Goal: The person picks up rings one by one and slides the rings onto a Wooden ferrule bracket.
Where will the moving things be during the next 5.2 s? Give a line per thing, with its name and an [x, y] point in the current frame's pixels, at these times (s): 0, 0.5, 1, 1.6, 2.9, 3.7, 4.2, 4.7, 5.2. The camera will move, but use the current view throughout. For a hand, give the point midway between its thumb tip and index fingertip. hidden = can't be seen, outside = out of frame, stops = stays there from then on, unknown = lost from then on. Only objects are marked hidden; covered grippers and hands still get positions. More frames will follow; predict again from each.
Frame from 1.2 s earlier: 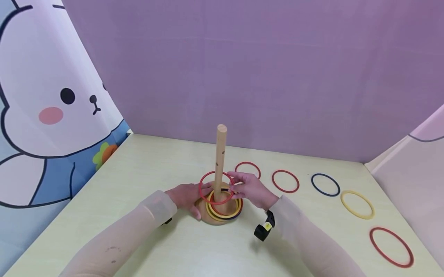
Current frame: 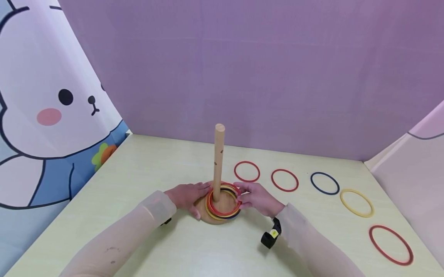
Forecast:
red plastic ring: [247, 172] [247, 172] [247, 172] [247, 172] [247, 172] [249, 187] [255, 203] stops
right hand: [235, 192] [236, 193] [236, 194] [245, 181] [248, 183] [256, 200] [264, 211] [263, 193] [261, 193]

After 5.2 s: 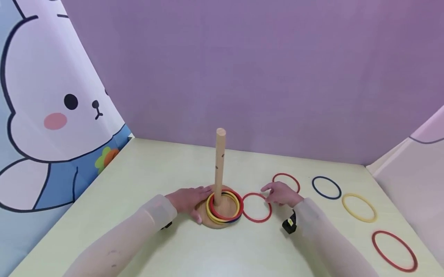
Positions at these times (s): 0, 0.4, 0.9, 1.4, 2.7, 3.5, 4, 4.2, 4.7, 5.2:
red plastic ring: [257, 208] [257, 207] [257, 207] [258, 208] [257, 207] [258, 205] [261, 200] [262, 196] [260, 174] [261, 149]
right hand: [262, 196] [261, 199] [262, 201] [263, 202] [259, 199] [263, 196] [267, 191] [270, 188] [272, 167] [274, 144]

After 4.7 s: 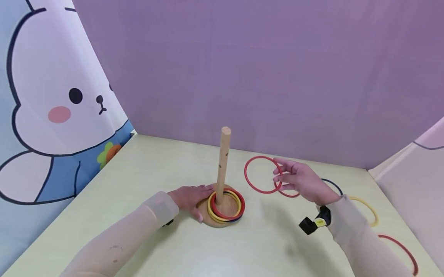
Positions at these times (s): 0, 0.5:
red plastic ring: [263, 175] [265, 149]
right hand: [275, 168] [278, 145]

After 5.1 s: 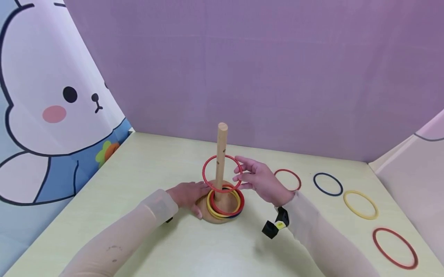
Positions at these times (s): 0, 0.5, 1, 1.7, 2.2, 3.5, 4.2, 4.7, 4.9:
red plastic ring: [222, 173] [223, 183] [228, 189] [228, 195] stops
right hand: [235, 167] [235, 177] [239, 184] [240, 189] [238, 189] [263, 183] [280, 187] [280, 190] [279, 192]

